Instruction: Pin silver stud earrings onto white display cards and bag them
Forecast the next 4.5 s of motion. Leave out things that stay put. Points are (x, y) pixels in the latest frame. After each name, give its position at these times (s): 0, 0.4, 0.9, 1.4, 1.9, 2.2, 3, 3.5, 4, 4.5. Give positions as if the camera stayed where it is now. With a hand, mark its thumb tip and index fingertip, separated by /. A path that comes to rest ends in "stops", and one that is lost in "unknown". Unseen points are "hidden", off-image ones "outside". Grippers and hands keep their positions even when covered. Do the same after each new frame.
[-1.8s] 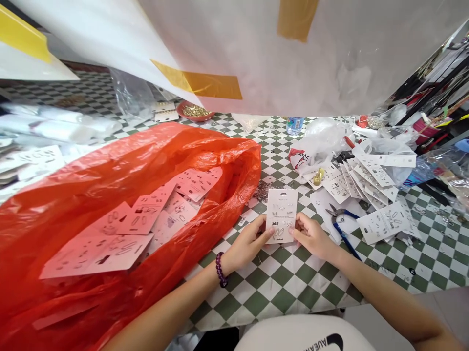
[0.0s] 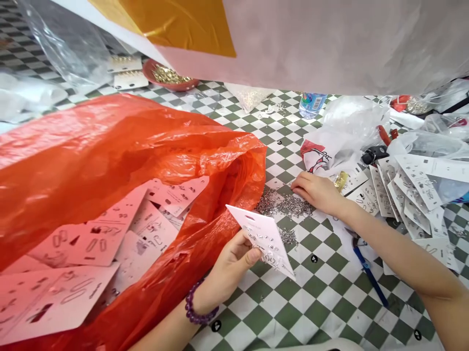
white earring display card: (262, 240) (268, 237) (268, 237) (261, 234) (256, 239) (220, 247) (235, 262) (238, 257) (251, 249) (243, 240)
left hand: (259, 251)/(260, 249) (263, 249)/(265, 243) (261, 249)/(266, 238) (256, 245)/(260, 239) (254, 251)/(254, 247) (238, 246)/(241, 254) (257, 279)/(251, 265) (262, 275)/(253, 264) (265, 266)/(257, 252) (261, 258)/(254, 248)
right hand: (294, 188)/(292, 191) (295, 187)/(292, 190) (294, 188)/(291, 189) (298, 186)/(292, 187) (298, 188)/(298, 191) (272, 255)/(272, 262) (257, 261)/(256, 267) (257, 260)/(256, 263) (257, 262)/(260, 258) (255, 255)/(258, 252)

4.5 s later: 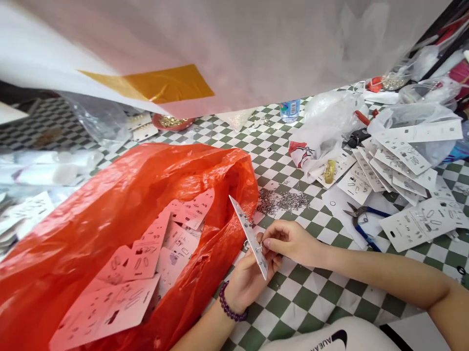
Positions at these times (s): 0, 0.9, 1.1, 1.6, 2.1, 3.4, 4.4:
white earring display card: (250, 236) (254, 230) (258, 229) (259, 237) (264, 242) (263, 232) (264, 226)
left hand: (267, 248)/(262, 242) (268, 247)/(265, 239) (269, 246)/(267, 240) (268, 249)/(266, 241) (270, 251)/(269, 241) (268, 245)/(271, 233) (270, 242)/(271, 234)

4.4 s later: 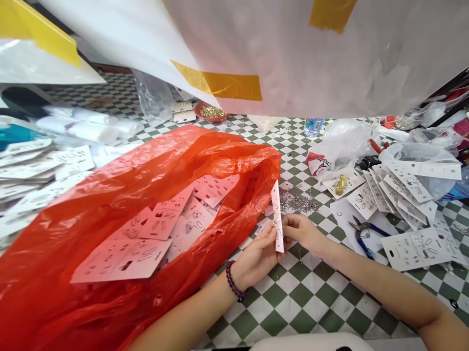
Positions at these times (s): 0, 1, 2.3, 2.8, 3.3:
left hand: (282, 231)/(282, 226) (281, 231)/(282, 225) (282, 226)/(285, 216) (281, 227)/(284, 219) (281, 228)/(283, 222)
right hand: (273, 229)/(282, 233) (272, 230)/(281, 233) (275, 225)/(274, 224) stops

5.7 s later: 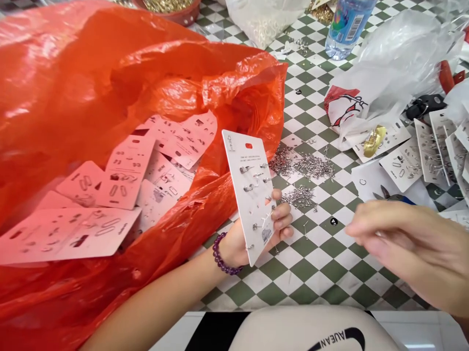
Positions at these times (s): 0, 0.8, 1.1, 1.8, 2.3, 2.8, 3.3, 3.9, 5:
white earring display card: (250, 193) (307, 221) (303, 215) (287, 172) (303, 254) (313, 276) (291, 285) (280, 282) (226, 190)
left hand: (270, 199)/(274, 199) (290, 226)/(297, 214) (290, 224)/(296, 212) (275, 200)/(275, 191) (278, 217)/(275, 201) (274, 218)/(282, 217) (281, 237)/(279, 228) (281, 231)/(283, 223) (249, 212)/(253, 217)

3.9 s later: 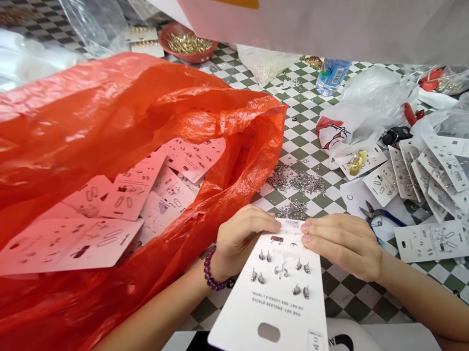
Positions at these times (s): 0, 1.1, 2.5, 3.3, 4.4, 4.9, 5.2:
white earring display card: (278, 285) (235, 202) (240, 209) (248, 207) (282, 233) (267, 236) (266, 239)
left hand: (279, 239)/(281, 232) (254, 221)/(255, 227) (255, 221)/(248, 229) (259, 218)/(260, 224) (284, 246)/(281, 243) (279, 250)/(278, 243) (283, 253)/(276, 243)
right hand: (317, 247)/(303, 242) (306, 188)/(303, 176) (280, 159)/(274, 163) (295, 170)/(297, 175) (290, 234)/(290, 244) (288, 240)/(286, 252) (286, 245)/(283, 253)

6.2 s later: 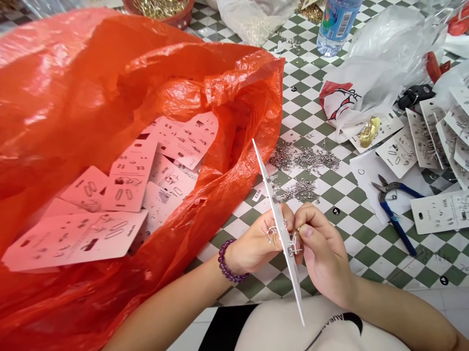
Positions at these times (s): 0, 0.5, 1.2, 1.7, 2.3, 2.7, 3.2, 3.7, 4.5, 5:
white earring display card: (279, 229) (276, 228) (280, 221) (278, 220) (285, 227) (283, 222) (283, 221) (284, 227) (316, 231) (296, 234)
left hand: (290, 239)/(284, 232) (292, 239)/(285, 231) (286, 233)/(286, 228) (290, 243)/(285, 229) (296, 245)/(288, 233) (296, 246)/(287, 233) (292, 238)/(288, 232) (301, 246)/(285, 234) (292, 219)/(304, 197) (286, 219)/(284, 219)
right hand: (301, 224)/(296, 235) (301, 227)/(297, 236) (301, 225)/(298, 234) (305, 234)/(302, 242) (304, 234)/(303, 241) (304, 232)/(304, 241) (304, 230)/(301, 239) (303, 235)/(302, 244) (330, 251)/(327, 256) (322, 249)/(312, 253)

